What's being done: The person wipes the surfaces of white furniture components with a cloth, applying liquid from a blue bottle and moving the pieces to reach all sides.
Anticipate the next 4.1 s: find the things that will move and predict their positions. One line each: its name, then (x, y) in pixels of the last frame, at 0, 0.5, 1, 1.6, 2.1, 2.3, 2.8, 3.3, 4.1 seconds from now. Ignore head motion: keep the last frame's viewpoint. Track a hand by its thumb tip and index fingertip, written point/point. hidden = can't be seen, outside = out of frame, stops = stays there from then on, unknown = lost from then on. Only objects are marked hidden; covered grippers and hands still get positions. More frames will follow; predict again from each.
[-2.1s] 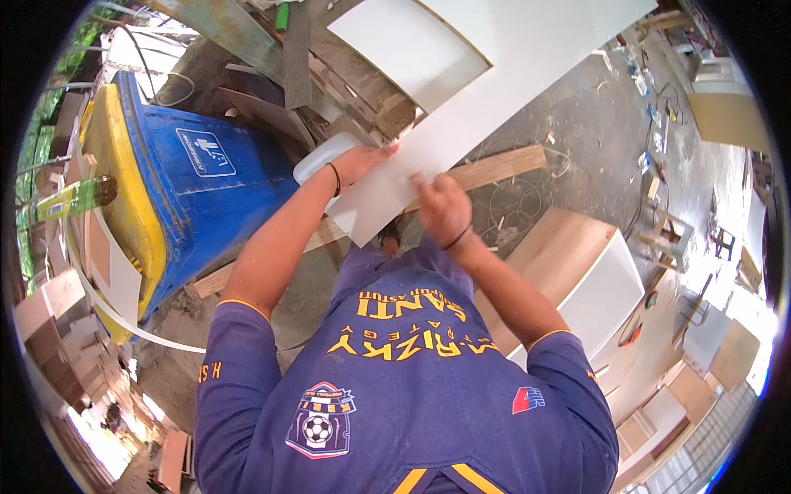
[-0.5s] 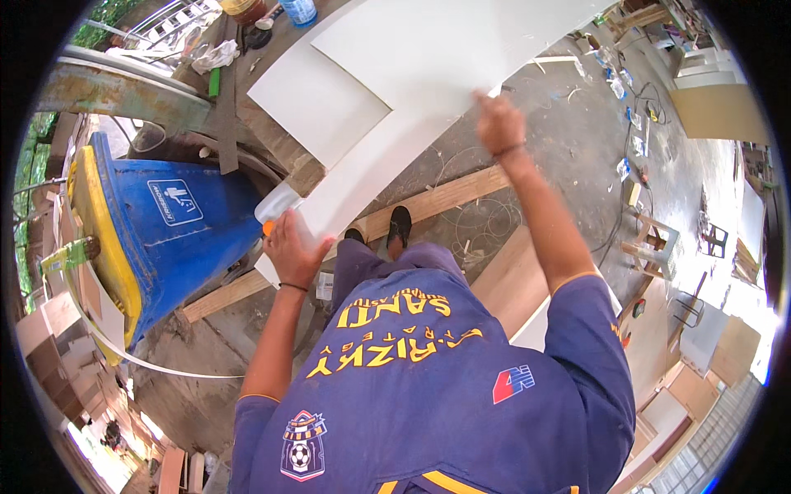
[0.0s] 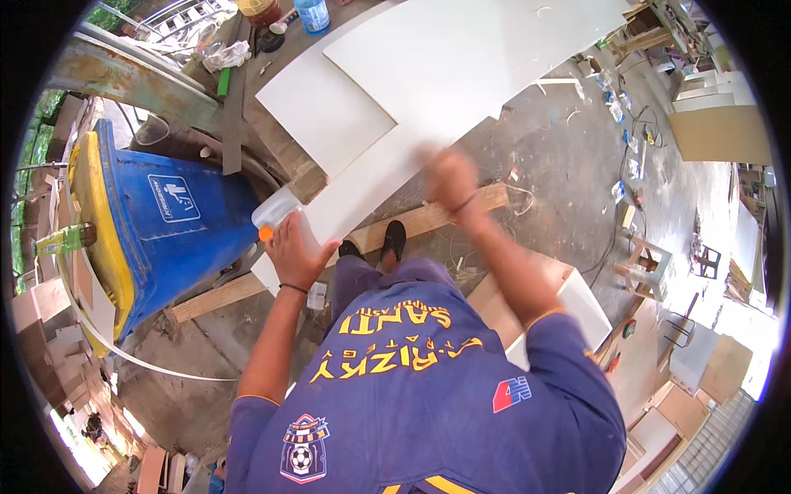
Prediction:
white L-shaped panel: (460, 64) (455, 60) (452, 59) (452, 58) (457, 57) (456, 58) (452, 61) (439, 71) (444, 94)
small metal scraper blade: (441, 144) (401, 177) (361, 212) (440, 145) (498, 100) (482, 109) (437, 136) hidden hidden
left hand: (334, 239)/(294, 210) (299, 223)/(295, 221) (296, 222)/(295, 221) (296, 222)/(294, 221) (298, 221)/(297, 220) (299, 216)/(298, 218) (291, 231)/(288, 238) (303, 224)/(306, 222) (301, 222)/(304, 220)
right hand: (433, 168)/(418, 152) (400, 203)/(381, 188) (387, 213)/(368, 201) (451, 148)/(437, 128) (505, 116)/(490, 98) (434, 174)/(420, 153) (449, 155)/(436, 134) (297, 320)/(280, 310) (288, 323)/(271, 315)

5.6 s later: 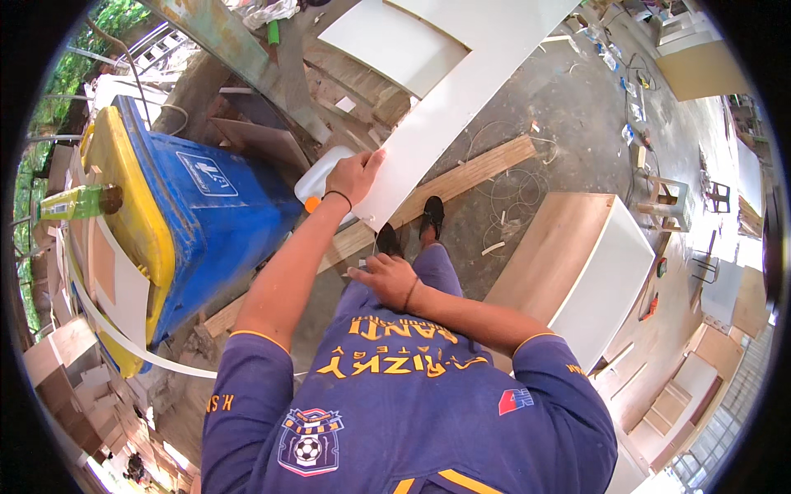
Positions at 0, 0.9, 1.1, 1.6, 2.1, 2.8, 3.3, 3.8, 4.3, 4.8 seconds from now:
white L-shaped panel: (507, 22) (510, 9) (502, 3) (513, 6) outside outside outside outside outside outside
small metal scraper blade: (352, 272) (478, 103) (464, 117) (432, 151) (401, 185) hidden hidden hidden (401, 187) (352, 263)
right hand: (371, 281)/(359, 273) (481, 126)/(464, 110) (459, 151)/(437, 135) (473, 135)/(455, 121) (424, 196)/(400, 185) (405, 217)/(387, 205) (384, 254)/(367, 241) (400, 229)/(383, 212) (410, 204)/(399, 186) (376, 269)/(358, 257)

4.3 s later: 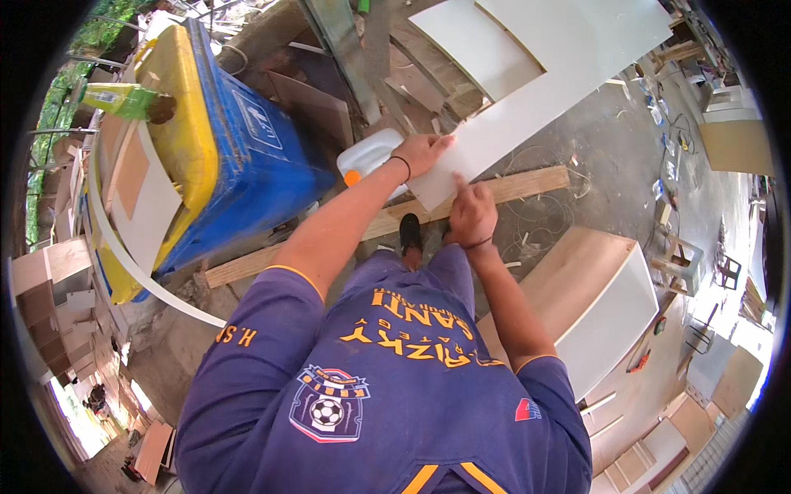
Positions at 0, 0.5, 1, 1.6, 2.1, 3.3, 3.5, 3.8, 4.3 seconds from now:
white L-shaped panel: (586, 33) (585, 36) (582, 40) (589, 46) (587, 37) (583, 43) (577, 47) stops
small metal scraper blade: (456, 178) (390, 240) (466, 179) (545, 120) hidden hidden hidden hidden (494, 231)
left hand: (452, 138)/(443, 148) (452, 142)/(439, 153) (449, 151)/(438, 133) (406, 227)/(415, 208) (426, 208)/(420, 228) (423, 158)/(419, 157) (421, 157)/(415, 156) (417, 167)/(410, 149) (435, 218)/(436, 216)
right hand: (461, 197)/(455, 176) (411, 251)/(398, 235) (447, 233)/(436, 211) (544, 133)/(543, 114) (522, 153)/(512, 135) (452, 213)/(438, 195) (445, 218)/(430, 198) (420, 257)/(404, 240) (491, 240)/(494, 219)

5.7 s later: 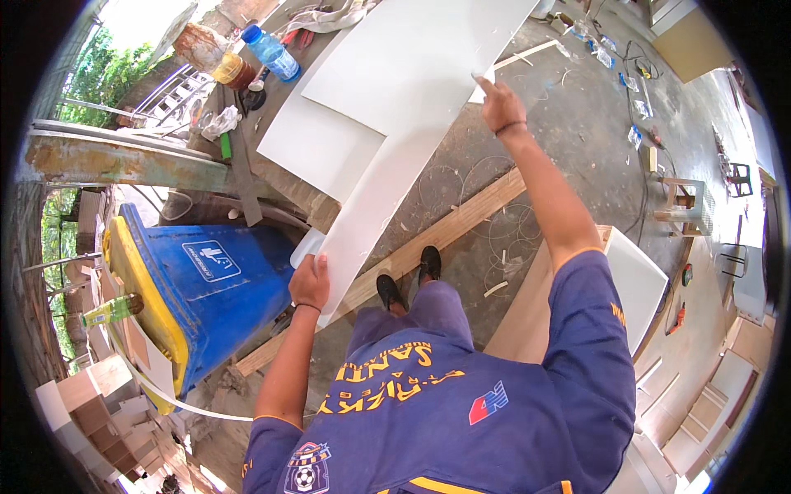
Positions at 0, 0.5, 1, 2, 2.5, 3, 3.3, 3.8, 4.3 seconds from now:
white L-shaped panel: (420, 64) (416, 67) (427, 58) (432, 55) (429, 48) stops
small metal scraper blade: (478, 78) (456, 109) (430, 145) (406, 291) (396, 346) (449, 321) (484, 300) (543, 290) (537, 232)
left hand: (324, 255)/(316, 265) (324, 251)/(321, 263) (332, 242)/(333, 251) (343, 240)/(336, 229) (359, 288)/(355, 258) (409, 216)/(405, 183) (448, 142)/(440, 112) (454, 182)/(457, 152) (439, 159)/(449, 137)
right hand: (489, 96)/(476, 79) (388, 246)/(370, 231) (436, 163)/(424, 145) (350, 343)/(338, 330) (396, 354)/(398, 337) (443, 334)/(450, 319) (478, 311)/(486, 298) (532, 287)/(539, 278) (524, 231)/(530, 219)

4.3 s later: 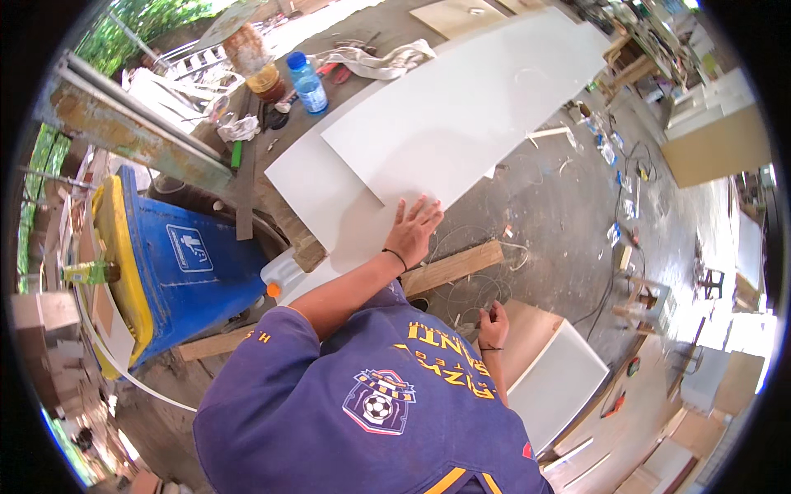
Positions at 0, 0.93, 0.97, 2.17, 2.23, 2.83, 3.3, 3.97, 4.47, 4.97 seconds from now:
blue plastic bottle: (308, 85) (308, 85) (308, 85) (308, 85) (308, 85) (308, 85) (309, 86) (364, 158) (438, 129) (430, 148)
off-white wiping cloth: (381, 59) (381, 59) (381, 59) (381, 59) (381, 59) (417, 36) (449, 58) outside (521, 74) (489, 142)
small metal scraper blade: (492, 314) (419, 233) (409, 239) (310, 94) hidden hidden hidden hidden hidden hidden
left hand: (423, 232)/(438, 215) (389, 259)/(389, 245) (387, 257)/(388, 243) (280, 348)/(276, 349) (277, 352)/(276, 351) (302, 118)/(254, 118) (317, 68)/(294, 74) (361, 132)/(348, 136) (467, 113)/(452, 98) (470, 149)/(451, 138)
right hand: (480, 310)/(488, 300) (433, 246)/(419, 228) (422, 254)/(407, 236) (295, 95)/(288, 90) (323, 67)/(319, 62) (446, 27)/(441, 31) (504, 75)/(497, 78) outside (513, 34)/(506, 39) (487, 138)/(475, 125)

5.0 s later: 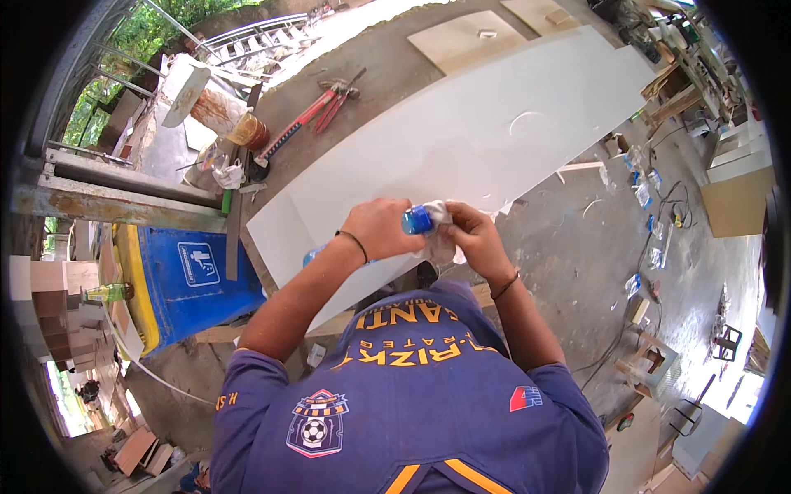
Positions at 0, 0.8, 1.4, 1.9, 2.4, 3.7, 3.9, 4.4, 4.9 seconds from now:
blue plastic bottle: (377, 235) (357, 265) (290, 378) (258, 408) (258, 414) (257, 412) stops
off-white wiping cloth: (442, 235) (436, 234) (353, 297) (306, 312) (295, 319) (292, 321) (293, 321) (264, 328) (291, 319)
left hand: (418, 241)/(406, 222) (398, 273)/(383, 254) (305, 376)/(295, 364) (266, 402)/(259, 398) (261, 402)/(258, 399) (258, 398)/(256, 400) (257, 398)/(253, 399) (260, 397)/(254, 397) (257, 392)/(253, 391)
right hand: (443, 228)/(435, 209) (434, 249)/(428, 232) (359, 314)/(350, 299) (309, 340)/(297, 331) (300, 342)/(290, 336) (295, 341)/(290, 339) (290, 347)/(280, 341) (258, 354)/(248, 338) (286, 352)/(278, 329)

